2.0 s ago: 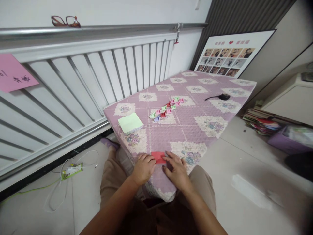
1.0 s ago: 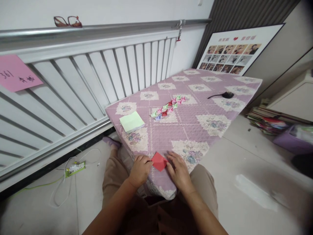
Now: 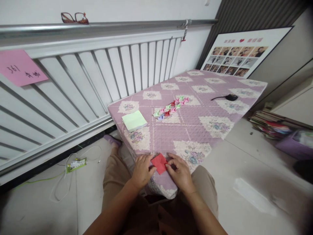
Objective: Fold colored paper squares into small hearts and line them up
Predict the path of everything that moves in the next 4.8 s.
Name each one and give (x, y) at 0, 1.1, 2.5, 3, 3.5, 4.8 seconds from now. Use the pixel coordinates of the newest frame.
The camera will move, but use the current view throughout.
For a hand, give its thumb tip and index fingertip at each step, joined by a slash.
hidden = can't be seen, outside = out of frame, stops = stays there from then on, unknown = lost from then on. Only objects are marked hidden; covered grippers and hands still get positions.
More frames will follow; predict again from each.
red paper square: (159, 163) (162, 162) (164, 160) (163, 153) (165, 155) (167, 160)
left hand: (155, 167)/(155, 157) (154, 160)/(157, 153) (156, 160)/(158, 152) (157, 155)/(157, 148) (161, 160)/(160, 159) (155, 167)/(161, 166)
right hand: (167, 164)/(168, 166) (169, 162)/(167, 160) (173, 159)/(171, 154) (167, 162)/(164, 158) (165, 162)/(165, 160) (169, 170)/(166, 162)

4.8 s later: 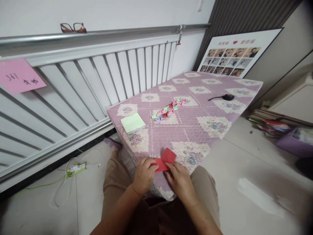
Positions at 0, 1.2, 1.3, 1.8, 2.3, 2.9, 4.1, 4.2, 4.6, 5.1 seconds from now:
red paper square: (165, 161) (165, 161) (165, 161) (165, 161) (166, 163) (165, 162) (164, 162) (161, 164) (160, 164) (165, 163)
left hand: (154, 168)/(160, 168) (152, 163)/(150, 166) (152, 162)/(150, 166) (152, 163)/(149, 165) (151, 163)/(148, 164) (151, 166)/(151, 167) (159, 163)/(159, 163) (160, 158)/(160, 160) (152, 150)/(154, 152) (163, 180)/(164, 170)
right hand: (167, 171)/(165, 163) (164, 166)/(167, 172) (164, 166)/(168, 172) (163, 166)/(162, 165) (163, 177)/(160, 169) (164, 172)/(164, 168) (166, 168)/(164, 171) (165, 167)/(164, 171) (167, 164)/(167, 159) (170, 166)/(168, 165)

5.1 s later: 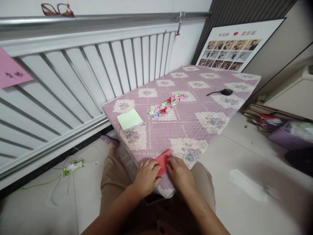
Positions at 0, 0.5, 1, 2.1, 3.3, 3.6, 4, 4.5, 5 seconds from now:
red paper square: (163, 161) (162, 160) (163, 159) (164, 159) (165, 169) (165, 169) (160, 169) (152, 172) (152, 177)
left hand: (161, 178)/(162, 168) (157, 168)/(156, 166) (153, 162)/(150, 164) (169, 183)/(166, 166) (164, 185)/(169, 177) (164, 187)/(168, 179) (154, 178)/(155, 167) (159, 177)/(159, 176) (155, 180)/(154, 174)
right hand: (169, 164)/(167, 163) (164, 169)/(164, 171) (164, 163)/(168, 169) (171, 162)/(170, 161) (170, 164)/(166, 161) (167, 166)/(164, 164) (164, 166)/(164, 168) (159, 175)/(157, 178) (163, 179)/(161, 178)

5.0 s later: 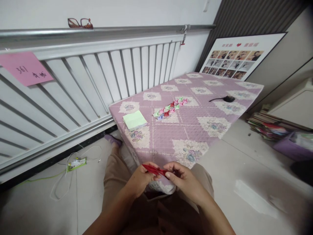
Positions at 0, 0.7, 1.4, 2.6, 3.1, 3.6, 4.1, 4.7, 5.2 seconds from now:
red paper square: (156, 170) (157, 165) (155, 163) (157, 174) (153, 177) (156, 176) (161, 181) (161, 172) (160, 166)
left hand: (158, 173)/(157, 168) (157, 171)/(156, 160) (156, 168)/(157, 165) (154, 169)/(158, 155) (149, 169)/(155, 156) (149, 175)/(158, 176) (157, 185)/(159, 185) (154, 177)/(153, 177) (154, 169)/(152, 155)
right hand: (165, 171)/(163, 171) (165, 171)/(164, 176) (162, 168)/(161, 171) (163, 176)/(154, 176) (163, 183)/(153, 183) (163, 187)/(159, 187) (165, 184)/(164, 185) (166, 173)/(167, 177) (165, 169)/(167, 174)

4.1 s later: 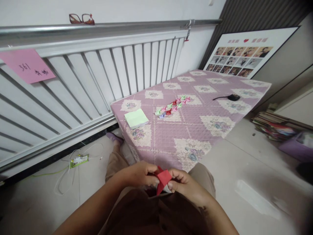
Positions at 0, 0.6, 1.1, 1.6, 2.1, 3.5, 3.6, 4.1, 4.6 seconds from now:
red paper square: (163, 180) (162, 171) (161, 164) (161, 164) (163, 169) (163, 173) (163, 174) (162, 173) (159, 172)
left hand: (158, 183)/(160, 183) (156, 176)/(155, 175) (156, 167)/(154, 154) (164, 171)/(164, 171) (163, 174)/(165, 174) (160, 167)/(163, 167) (160, 166)/(162, 166) (159, 166)/(162, 167) (155, 165)/(158, 163)
right hand: (167, 182)/(166, 183) (168, 172)/(168, 176) (166, 167)/(169, 173) (166, 169)/(167, 173) (167, 165)/(167, 171) (167, 163)/(169, 170) (167, 163)/(169, 169) (166, 162)/(169, 166) (164, 163)/(166, 170)

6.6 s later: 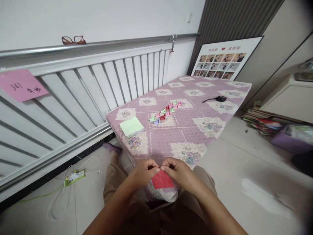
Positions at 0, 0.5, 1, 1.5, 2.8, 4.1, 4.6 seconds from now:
red paper square: (162, 180) (161, 166) (165, 162) (165, 162) (163, 159) (164, 160) (164, 162)
left hand: (158, 169)/(158, 172) (156, 160)/(155, 164) (160, 157)/(161, 160) (161, 159)/(160, 156) (168, 182)/(168, 166) (168, 181)/(168, 166) (158, 162)/(160, 160)
right hand: (163, 166)/(164, 170) (163, 164)/(168, 170) (170, 162)/(168, 156) (169, 161)/(170, 160) (167, 156)/(166, 152) (167, 160)/(165, 158) (167, 162)/(167, 162)

